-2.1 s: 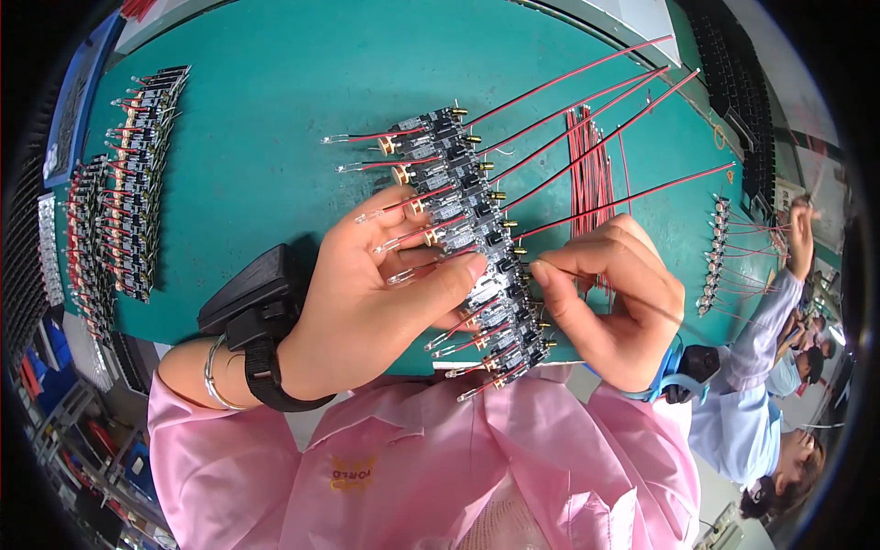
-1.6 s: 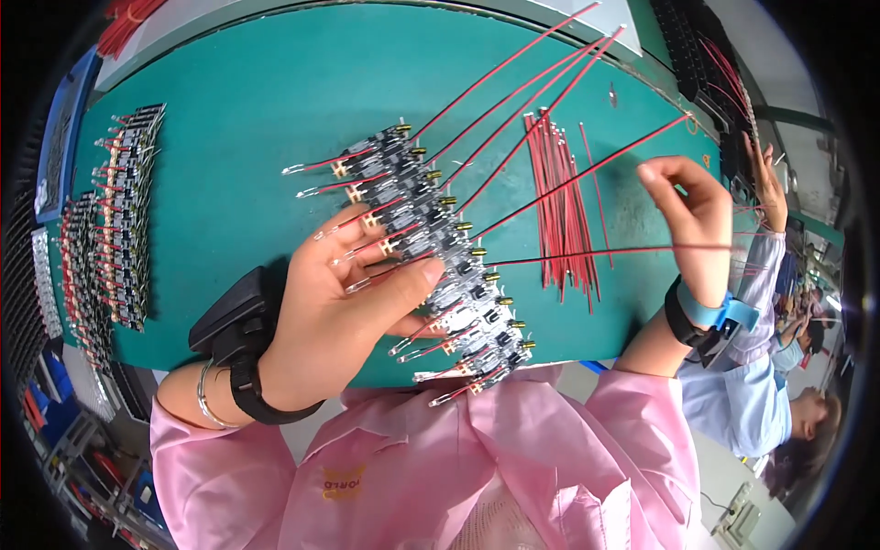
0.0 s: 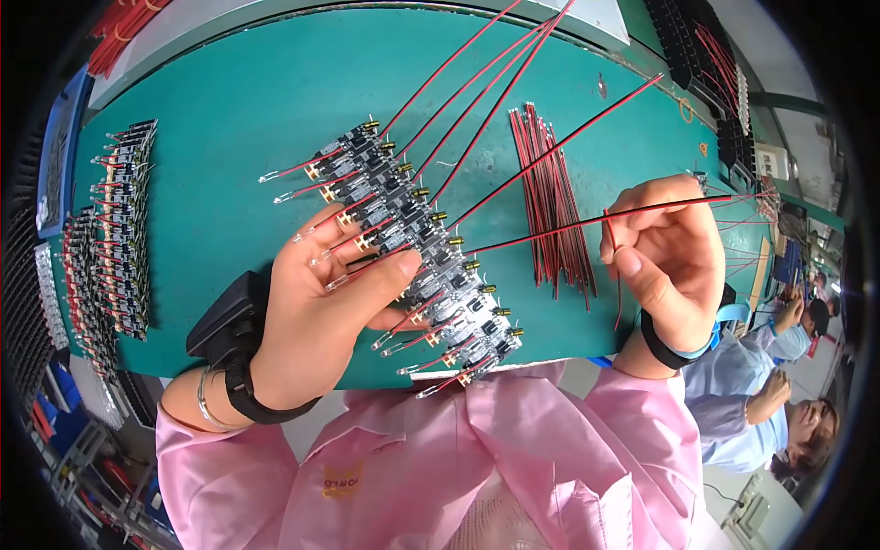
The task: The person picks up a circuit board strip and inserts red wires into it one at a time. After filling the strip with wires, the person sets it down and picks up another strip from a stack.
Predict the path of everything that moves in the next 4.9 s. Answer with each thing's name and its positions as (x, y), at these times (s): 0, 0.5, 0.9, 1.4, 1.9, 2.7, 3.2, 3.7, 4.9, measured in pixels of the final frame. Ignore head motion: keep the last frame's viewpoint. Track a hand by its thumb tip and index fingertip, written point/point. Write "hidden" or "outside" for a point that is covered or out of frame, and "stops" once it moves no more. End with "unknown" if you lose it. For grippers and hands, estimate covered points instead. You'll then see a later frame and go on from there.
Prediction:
red and black wire: (616, 268) (610, 278) (637, 214) (656, 152) (669, 155) (663, 144) (614, 227) (625, 240) (616, 259)
right hand: (627, 254)/(636, 196) (611, 267)/(594, 192) (651, 202)/(669, 127) (689, 173)/(733, 125) (686, 158)/(710, 118) (608, 176)/(611, 169) (562, 265)/(572, 220) (549, 285)/(548, 261) (510, 288)/(518, 277)

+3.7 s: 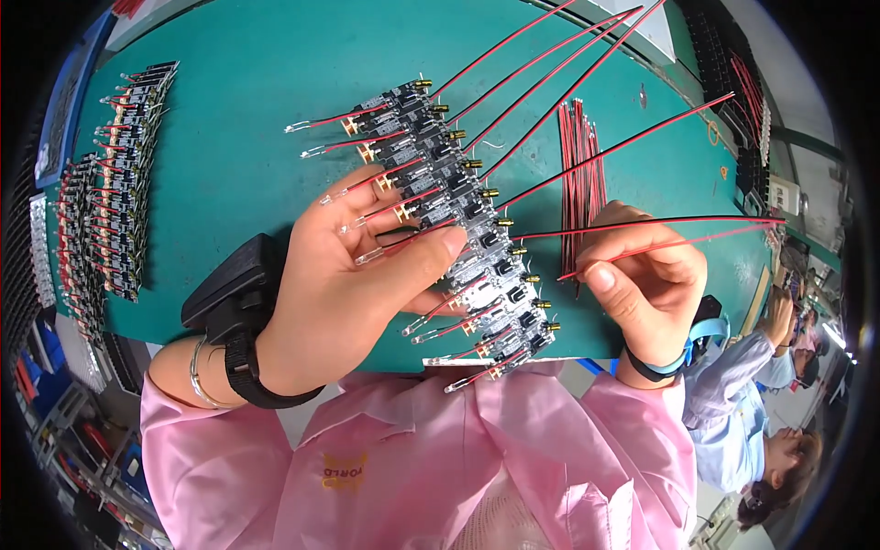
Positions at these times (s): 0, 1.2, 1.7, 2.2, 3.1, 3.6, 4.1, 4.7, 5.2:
red and black wire: (652, 220) hidden (650, 232) (644, 248) (649, 199) (650, 200) (650, 201) (660, 209) (649, 198)
red and black wire: (665, 245) (652, 262) (653, 281) (653, 274) (647, 207) (648, 207) (650, 207) (654, 221) (645, 210)
red and black wire: hidden hidden hidden hidden hidden (612, 217) (685, 161) (717, 189) (662, 237)
right hand: (587, 279)/(590, 254) (545, 278)/(556, 267) (545, 279)/(557, 269) (541, 283)/(553, 278) (615, 193)/(618, 192) (623, 228)/(624, 222) (678, 175)/(692, 153) (660, 216)/(672, 206) (585, 283)/(590, 250)

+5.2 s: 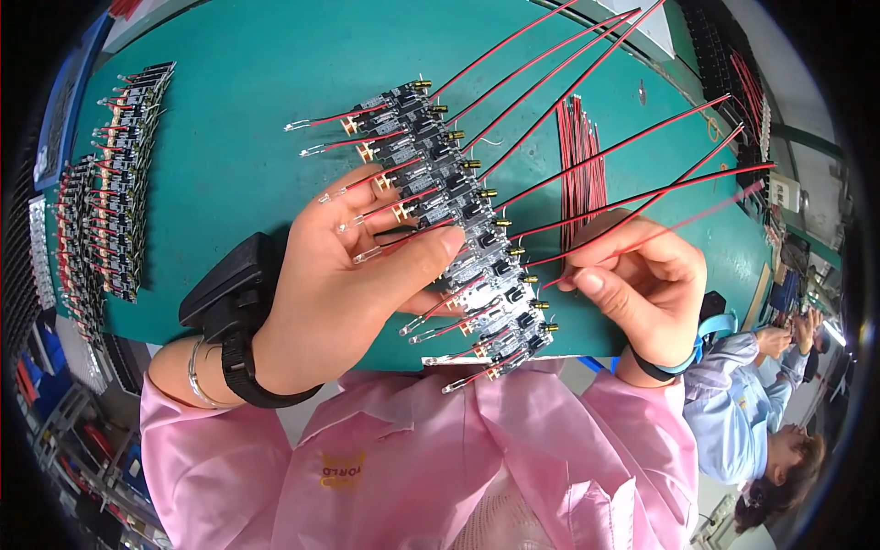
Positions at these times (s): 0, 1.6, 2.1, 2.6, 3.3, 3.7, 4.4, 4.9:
circuit board strip: (466, 224) hidden (451, 207) stops
red and black wire: (646, 194) hidden (635, 166) (636, 162) (628, 155) (628, 159) (626, 162) (631, 140)
red and black wire: (642, 206) hidden (634, 177) (635, 174) (629, 168) (629, 172) (625, 175) (626, 157)
red and black wire: (660, 234) (666, 282) (665, 290) (666, 292) (668, 322) (665, 321) (650, 296) (649, 228)
right hand: (582, 281)/(587, 247) (574, 303)/(584, 290) (569, 297)/(580, 291) (568, 299)/(581, 290) (568, 293)/(585, 286) (563, 290)/(580, 283) (557, 290)/(571, 281) (644, 215)/(640, 206)

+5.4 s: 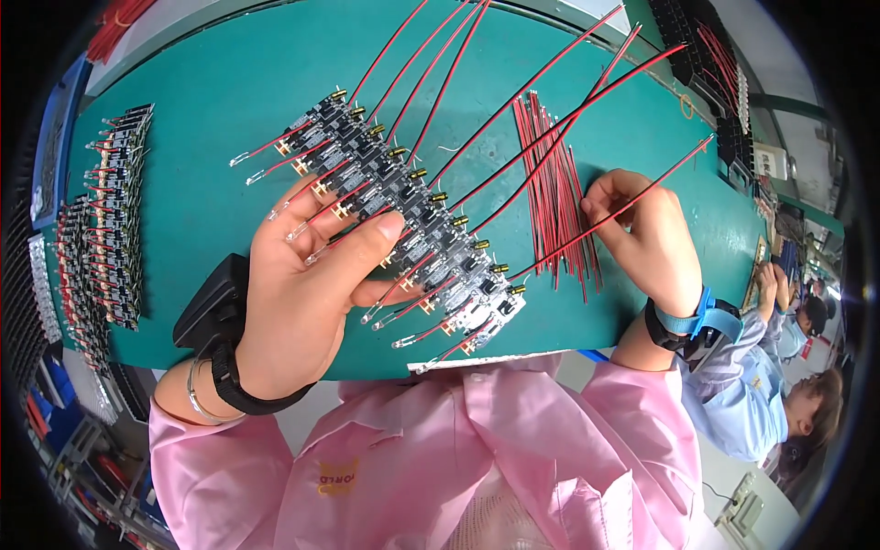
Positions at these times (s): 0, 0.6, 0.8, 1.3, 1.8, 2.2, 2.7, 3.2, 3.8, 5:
circuit board strip: (400, 210) (396, 212) (397, 214) (404, 212) (403, 209) (404, 210) (390, 194) stops
red and black wire: (567, 117) (566, 121) (569, 125) (576, 124) (577, 121) (577, 119) (552, 86) (550, 87) stops
red and black wire: (565, 132) (565, 135) (568, 139) (575, 138) (575, 137) (575, 136) (553, 107) (551, 108) stops
red and black wire: (619, 212) (620, 215) (621, 220) (629, 219) (627, 217) (628, 216) (615, 180) (613, 178) (615, 181) (603, 177)
red and black wire: hidden (602, 180) (633, 181) (656, 131) (662, 134) (672, 138) (640, 222) (639, 219) (630, 236) (652, 217)
left hand: (388, 221)/(382, 177) (383, 225)/(378, 178) (385, 227)/(380, 179) (393, 226)/(383, 177) (391, 224)/(381, 175) (393, 224)/(383, 174) (377, 209)/(364, 161) (378, 205)/(366, 157) (367, 193)/(373, 162) (380, 202)/(371, 160)
right hand: (594, 209)/(602, 209) (615, 189)/(618, 185) (638, 161)/(642, 155) (651, 133)/(681, 107) (644, 136)/(651, 131) (615, 149)/(621, 148) (568, 260)/(569, 245) (563, 276)/(565, 260) (554, 275)/(561, 261) (545, 273)/(557, 256)

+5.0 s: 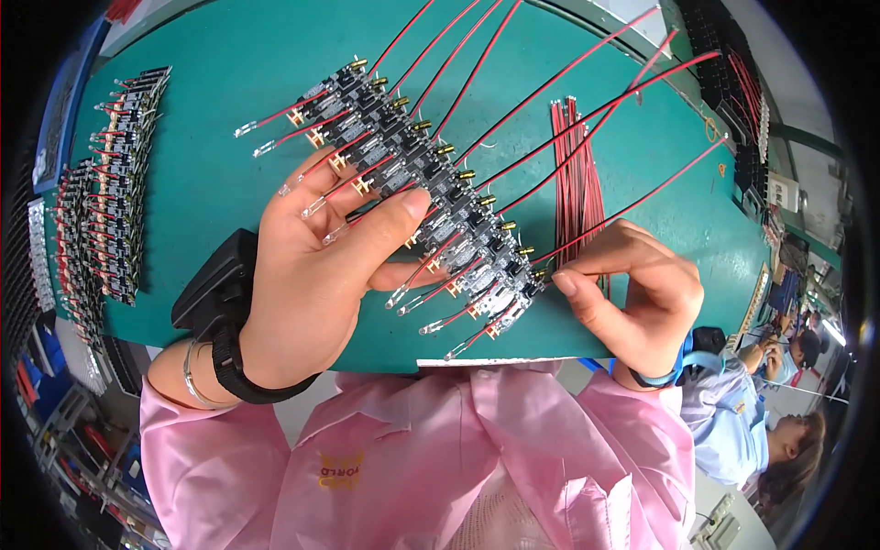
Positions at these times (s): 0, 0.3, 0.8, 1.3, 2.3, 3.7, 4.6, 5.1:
circuit board strip: (425, 187) (449, 200) (452, 210) (455, 213) (441, 223) (440, 224) (460, 233) (461, 234)
red and black wire: (595, 111) (613, 113) (615, 137) (622, 136) (634, 130) (634, 126) (661, 177) (663, 182)
red and black wire: (594, 131) (608, 127) (614, 151) (619, 150) (621, 146) (622, 141) (654, 185) (656, 191)
red and black wire: (638, 202) (661, 203) (658, 222) (664, 226) (683, 238) (679, 240) (683, 281) (683, 284)
red and black wire: (675, 244) (680, 240) (672, 253) (678, 257) (698, 289) (698, 279) (697, 320) (697, 323)
red and black wire: hidden hidden hidden hidden hidden (690, 203) (658, 216) (648, 225)
left hand: (415, 200)/(406, 153) (438, 213)/(428, 162) (450, 224)/(439, 180) (451, 226)/(448, 185) (420, 235)/(411, 173) (424, 235)/(416, 177) (446, 251)/(434, 190) unknown
right hand: (566, 285)/(581, 271) (576, 305)/(572, 275) (560, 309)/(543, 309) (560, 314)/(544, 310) (572, 331)/(565, 322) (644, 210)/(650, 199) (609, 244)/(600, 227) (595, 269)/(593, 258)

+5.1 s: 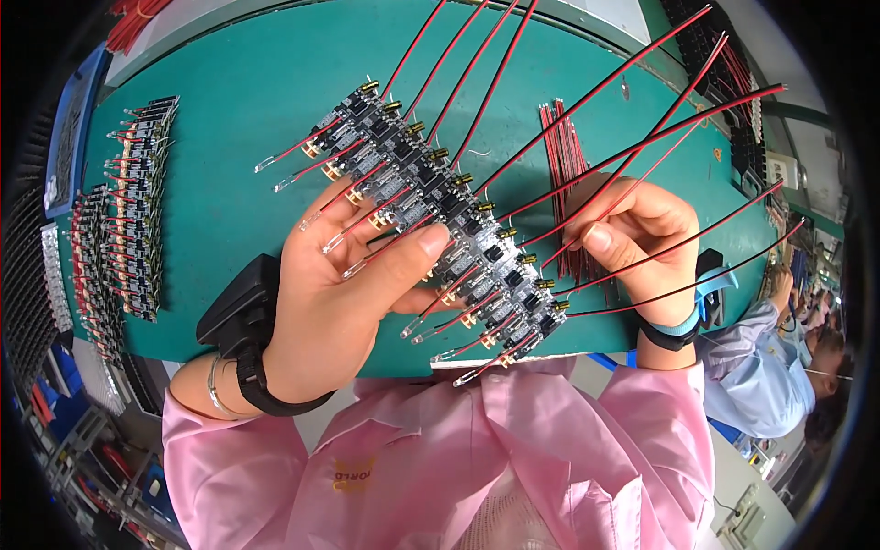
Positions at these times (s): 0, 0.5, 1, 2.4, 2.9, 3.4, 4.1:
red and black wire: (638, 141) (641, 146) (638, 145) (634, 167) hidden hidden hidden
red and black wire: (632, 151) (636, 156) (636, 154) (629, 177) hidden hidden hidden
red and black wire: (697, 280) (697, 283) (694, 282) (674, 289) hidden hidden hidden
red and black wire: (633, 188) (630, 196) (654, 210) (658, 231) (657, 230) (655, 230) (658, 242)
right hand: (585, 239)/(582, 229) (577, 248)/(584, 238) (577, 254)/(586, 241) (564, 270)/(573, 248) unknown

